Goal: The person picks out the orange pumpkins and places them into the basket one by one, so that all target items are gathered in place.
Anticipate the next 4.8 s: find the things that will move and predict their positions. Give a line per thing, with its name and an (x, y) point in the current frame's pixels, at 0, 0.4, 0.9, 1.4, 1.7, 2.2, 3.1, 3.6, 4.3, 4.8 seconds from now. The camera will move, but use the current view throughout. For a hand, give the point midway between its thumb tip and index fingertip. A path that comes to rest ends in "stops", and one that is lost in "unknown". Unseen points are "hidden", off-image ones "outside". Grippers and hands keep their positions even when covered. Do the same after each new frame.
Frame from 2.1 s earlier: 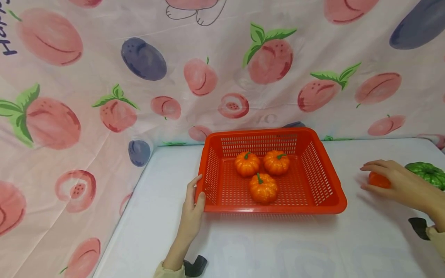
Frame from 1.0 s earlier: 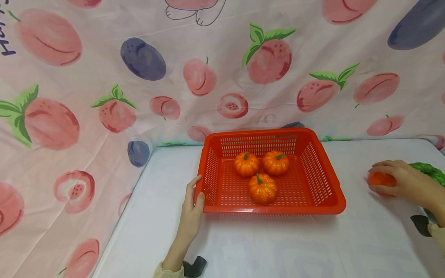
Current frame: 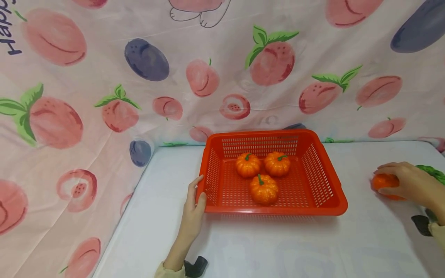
small orange pumpkin: (387, 185) (384, 185) (377, 184) (367, 180) (361, 177) (355, 172) (342, 168) (331, 166) (317, 167) (308, 167)
right hand: (383, 185) (378, 186) (368, 185) (356, 181) (350, 178) (346, 175) (333, 170) (324, 169) (311, 169) (301, 171)

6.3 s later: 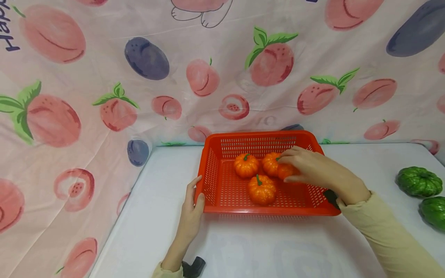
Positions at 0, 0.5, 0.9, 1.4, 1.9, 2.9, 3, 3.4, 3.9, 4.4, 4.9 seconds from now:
small orange pumpkin: (289, 172) (287, 175) (287, 176) (286, 179) (286, 181) (288, 185) stops
right hand: (282, 174) (279, 176) (278, 177) (277, 178) (276, 181) (277, 185) (277, 186) (277, 185) (277, 184) (278, 179) (280, 174)

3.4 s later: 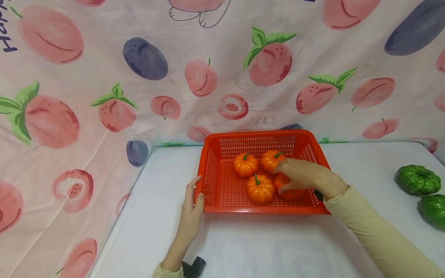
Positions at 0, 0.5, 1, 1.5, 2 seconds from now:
left hand: (204, 183) (204, 184) (206, 183) (199, 176) (210, 170)
right hand: (277, 184) (276, 183) (277, 178) (279, 173) (278, 169)

